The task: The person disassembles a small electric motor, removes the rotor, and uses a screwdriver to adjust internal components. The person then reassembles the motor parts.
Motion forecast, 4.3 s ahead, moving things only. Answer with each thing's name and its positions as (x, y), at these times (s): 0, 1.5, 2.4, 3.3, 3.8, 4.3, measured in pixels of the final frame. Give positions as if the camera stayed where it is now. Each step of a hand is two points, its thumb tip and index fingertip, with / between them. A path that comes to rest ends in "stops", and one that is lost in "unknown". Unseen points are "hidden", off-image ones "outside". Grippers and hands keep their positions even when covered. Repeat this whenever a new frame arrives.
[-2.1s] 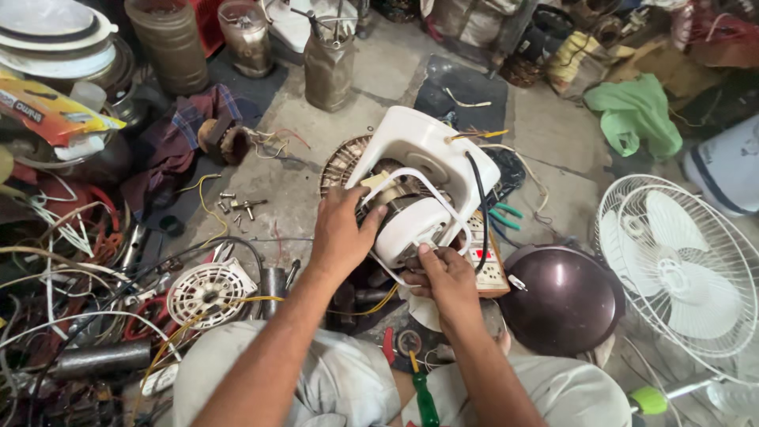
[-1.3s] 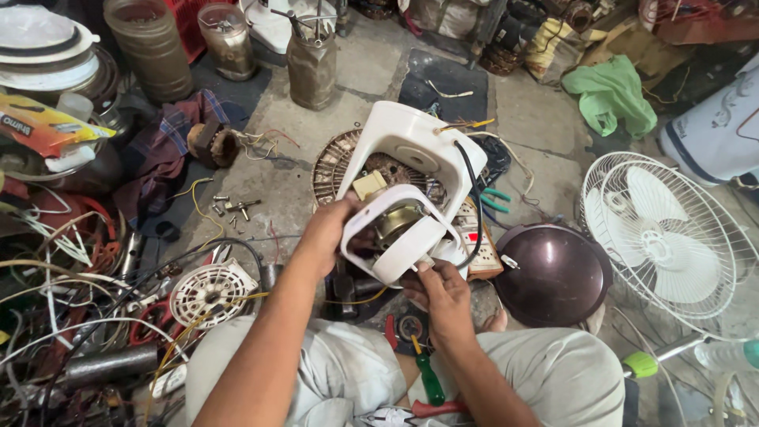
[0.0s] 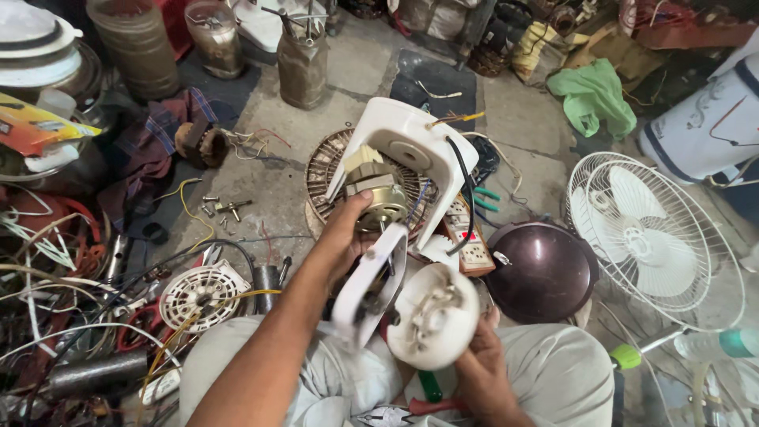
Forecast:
brass-coloured fan motor with shaft: (376, 196) (348, 203) (357, 202) (355, 198) (354, 208) (347, 206)
round white vented motor cover: (434, 316) (391, 345) stops
white plastic loop handle: (370, 285) (298, 298) stops
left hand: (367, 192)/(383, 195) (347, 227)/(356, 195) (364, 232)/(364, 199) (365, 237)/(362, 199) (360, 237)/(360, 199) (356, 233)/(354, 200)
right hand: (449, 339)/(447, 310) (433, 303)/(442, 279) (438, 255)/(414, 284) (424, 273)/(417, 274) (433, 263)/(416, 288) (409, 274)/(419, 262)

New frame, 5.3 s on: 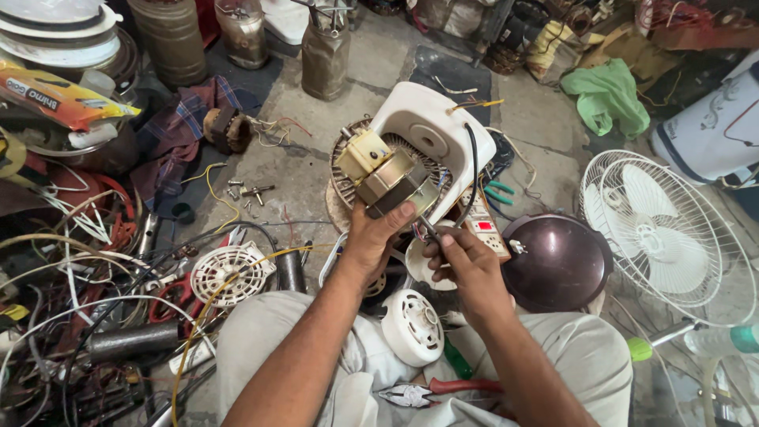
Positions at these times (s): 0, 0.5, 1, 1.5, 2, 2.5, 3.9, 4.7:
brass-coloured fan motor with shaft: (391, 185) (382, 175) (386, 182) (383, 176) (372, 180) (371, 175) (399, 181) (394, 187)
round white vented motor cover: (413, 327) (413, 327) (413, 327) (413, 327) (413, 327) (413, 327) (441, 297) (488, 296)
white cone-shaped motor housing: (429, 259) (429, 259) (429, 259) (500, 222) (480, 225) (470, 230) (470, 241) (470, 241)
left hand: (408, 209)/(395, 177) (395, 193)/(377, 165) (401, 199)/(370, 170) (355, 174)/(379, 164) (350, 169)/(357, 162) (370, 169)/(350, 154) (420, 192)/(384, 157) (409, 178)/(379, 159)
right hand: (448, 239)/(433, 235) (476, 238)/(465, 238) (505, 291)/(514, 265) (540, 238)/(551, 213) (519, 232)/(521, 219) (495, 235)/(508, 220) (453, 319)/(467, 290) (484, 307)/(508, 283)

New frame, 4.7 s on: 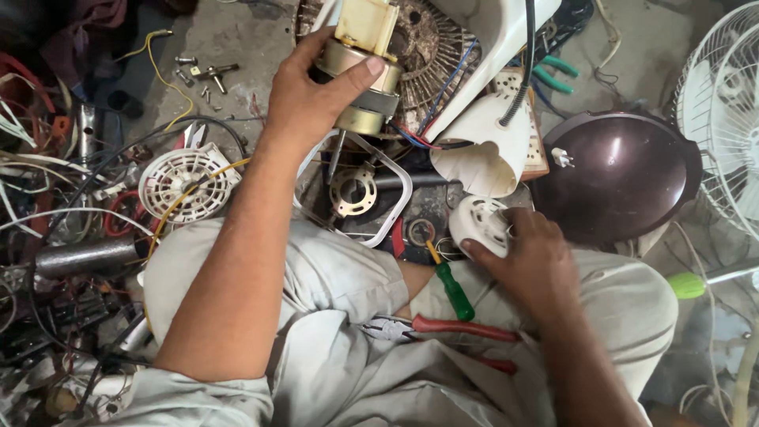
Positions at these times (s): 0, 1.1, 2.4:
brass-coloured fan motor with shaft: (358, 81) (351, 36) hidden
round white vented motor cover: (482, 228) (462, 223) hidden
left hand: (375, 69)/(341, 31) (374, 65)/(345, 24) (373, 37)/(344, 6)
right hand: (467, 248)/(505, 221) (373, 220)/(377, 207) outside

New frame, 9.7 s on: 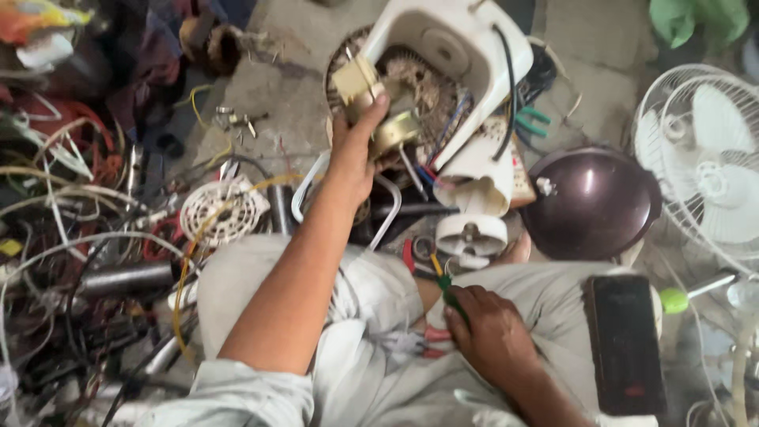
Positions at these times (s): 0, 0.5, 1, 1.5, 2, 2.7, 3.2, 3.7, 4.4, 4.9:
brass-coloured fan motor with shaft: (382, 121) (389, 123) (392, 122) (394, 115) (420, 140) (410, 144) (404, 140) (391, 142) (388, 139) (385, 140)
green-handled screwdriver: (447, 288) (455, 281) (459, 278) (459, 280) (457, 283) (460, 282) (469, 257) (467, 191) (457, 187) (449, 185)
left hand: (378, 103)/(370, 99) (356, 102)/(379, 105) (364, 114)/(381, 110) (412, 128)/(381, 98) (420, 184)/(409, 95) (393, 172)/(399, 95) (388, 146)/(378, 96) (366, 122)/(366, 82) (364, 117)/(369, 92) (360, 121)/(365, 96)
right hand: (451, 314)/(452, 294) (461, 293)/(461, 279) (452, 292)/(460, 284) (452, 290)/(457, 274) (452, 295)/(457, 277) (458, 297)/(467, 281) (473, 277)/(483, 258) (481, 210)/(483, 192) (468, 201)/(467, 186) (459, 188)/(442, 186)

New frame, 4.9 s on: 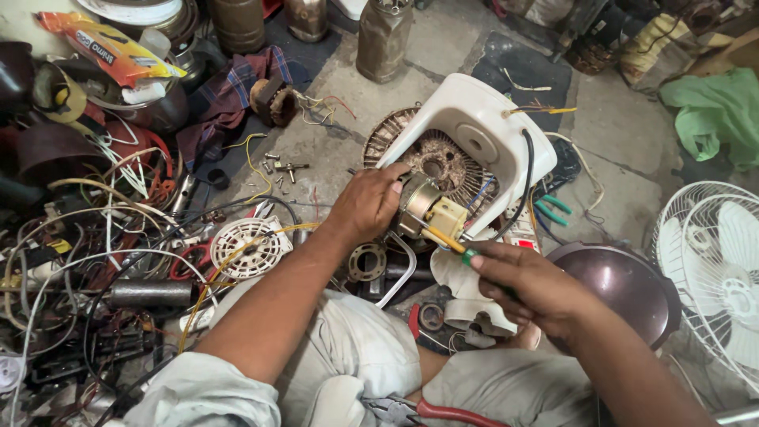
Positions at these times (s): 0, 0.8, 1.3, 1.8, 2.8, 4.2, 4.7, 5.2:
green-handled screwdriver: (470, 255) (483, 258) (482, 257) (483, 261) (485, 265) (473, 261) (476, 262) (482, 261)
left hand: (396, 186)/(404, 165) (398, 213)/(391, 197) (394, 214)/(393, 197) (389, 215)/(394, 199) (388, 209)/(393, 198) stops
right hand: (481, 262)/(463, 257) (526, 258)/(523, 248) (513, 276)/(521, 252) (521, 273)/(517, 256) (506, 285)/(521, 258) (514, 273)/(503, 266) (511, 277)/(510, 265) (509, 283)/(519, 261)

